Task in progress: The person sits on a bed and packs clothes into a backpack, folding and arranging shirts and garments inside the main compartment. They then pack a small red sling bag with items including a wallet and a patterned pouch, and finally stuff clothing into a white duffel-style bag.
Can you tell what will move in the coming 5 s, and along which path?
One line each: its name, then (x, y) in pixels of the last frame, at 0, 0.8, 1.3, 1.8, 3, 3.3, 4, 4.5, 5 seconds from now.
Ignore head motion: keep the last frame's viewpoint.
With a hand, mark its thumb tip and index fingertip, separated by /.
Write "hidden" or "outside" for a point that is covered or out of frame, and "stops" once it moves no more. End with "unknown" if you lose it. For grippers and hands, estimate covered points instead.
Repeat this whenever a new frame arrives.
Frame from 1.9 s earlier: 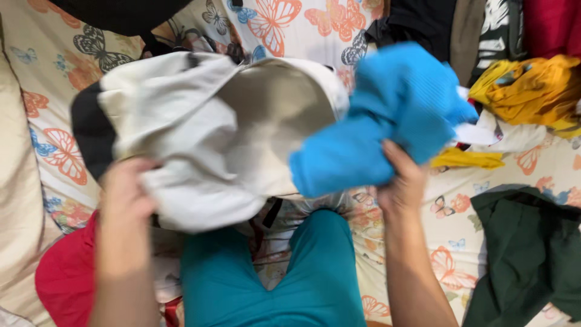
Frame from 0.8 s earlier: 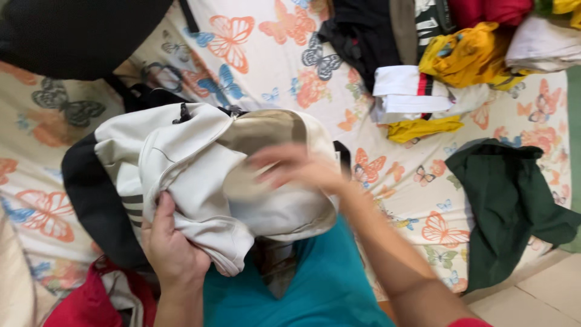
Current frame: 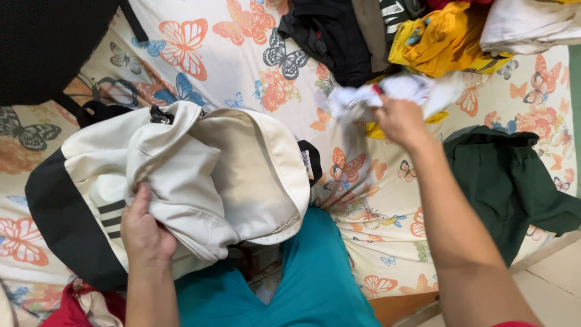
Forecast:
white backpack with black stripes: (172, 186) (171, 192) (138, 198) (172, 201) (202, 193) (172, 208) (194, 223) (179, 204) (193, 191)
white shirt with red trim: (395, 95) (341, 158) (329, 119) hidden (209, 174) stops
yellow shirt with print: (409, 124) (409, 124) (409, 124) (409, 124) (428, 132) (296, 122) hidden hidden hidden
rolled yellow shirt: (539, 4) (539, 4) (539, 4) (539, 4) (539, 4) (539, 4) (539, 4) (539, 4) outside
left hand: (143, 186)/(149, 173) (58, 208)/(71, 183) (88, 215)/(85, 190) (184, 243)/(183, 218) (73, 230)/(84, 196) (123, 231)/(107, 207) (147, 278)/(166, 231) (97, 232)/(125, 206) (125, 201)/(146, 181)
right hand: (367, 116)/(370, 111) (331, 169)/(321, 144) (267, 173)/(272, 150) (183, 185)/(181, 163) (415, 149)/(419, 125) (280, 167)/(285, 149) (174, 219)/(173, 200) (276, 189)/(257, 182) outside

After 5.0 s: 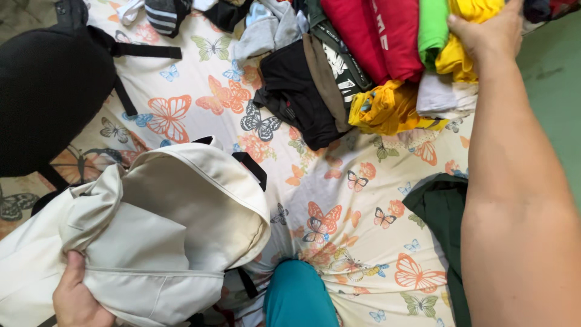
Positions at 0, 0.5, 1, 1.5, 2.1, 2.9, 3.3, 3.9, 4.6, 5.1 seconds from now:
white backpack with black stripes: (145, 236) (138, 244) (99, 290) (127, 278) (105, 300) (129, 287) (137, 289) (129, 262) (151, 236) (156, 232)
rolled yellow shirt: (468, 36) (354, 95) (164, 220) (146, 257) (193, 259) (175, 302) hidden hidden hidden hidden
bright green shirt: (433, 30) (433, 30) (433, 30) (433, 30) (433, 30) (433, 30) (433, 30) (433, 30) (433, 30) (484, 8)
left hand: (72, 249)/(99, 229) (12, 298)/(51, 260) outside outside/(36, 314) outside outside/(59, 296) outside/(112, 304) outside/(2, 281) (46, 259)/(72, 234) (95, 232)/(113, 215)
right hand: (457, 24)/outside (344, 112)/(348, 99) (200, 239)/(207, 202) (196, 263)/(190, 248) (184, 293)/(168, 292) (185, 312)/(189, 273) (130, 315)/(125, 298) (142, 273)/(133, 258) (220, 239)/(206, 227) (438, 35)/(490, 2)

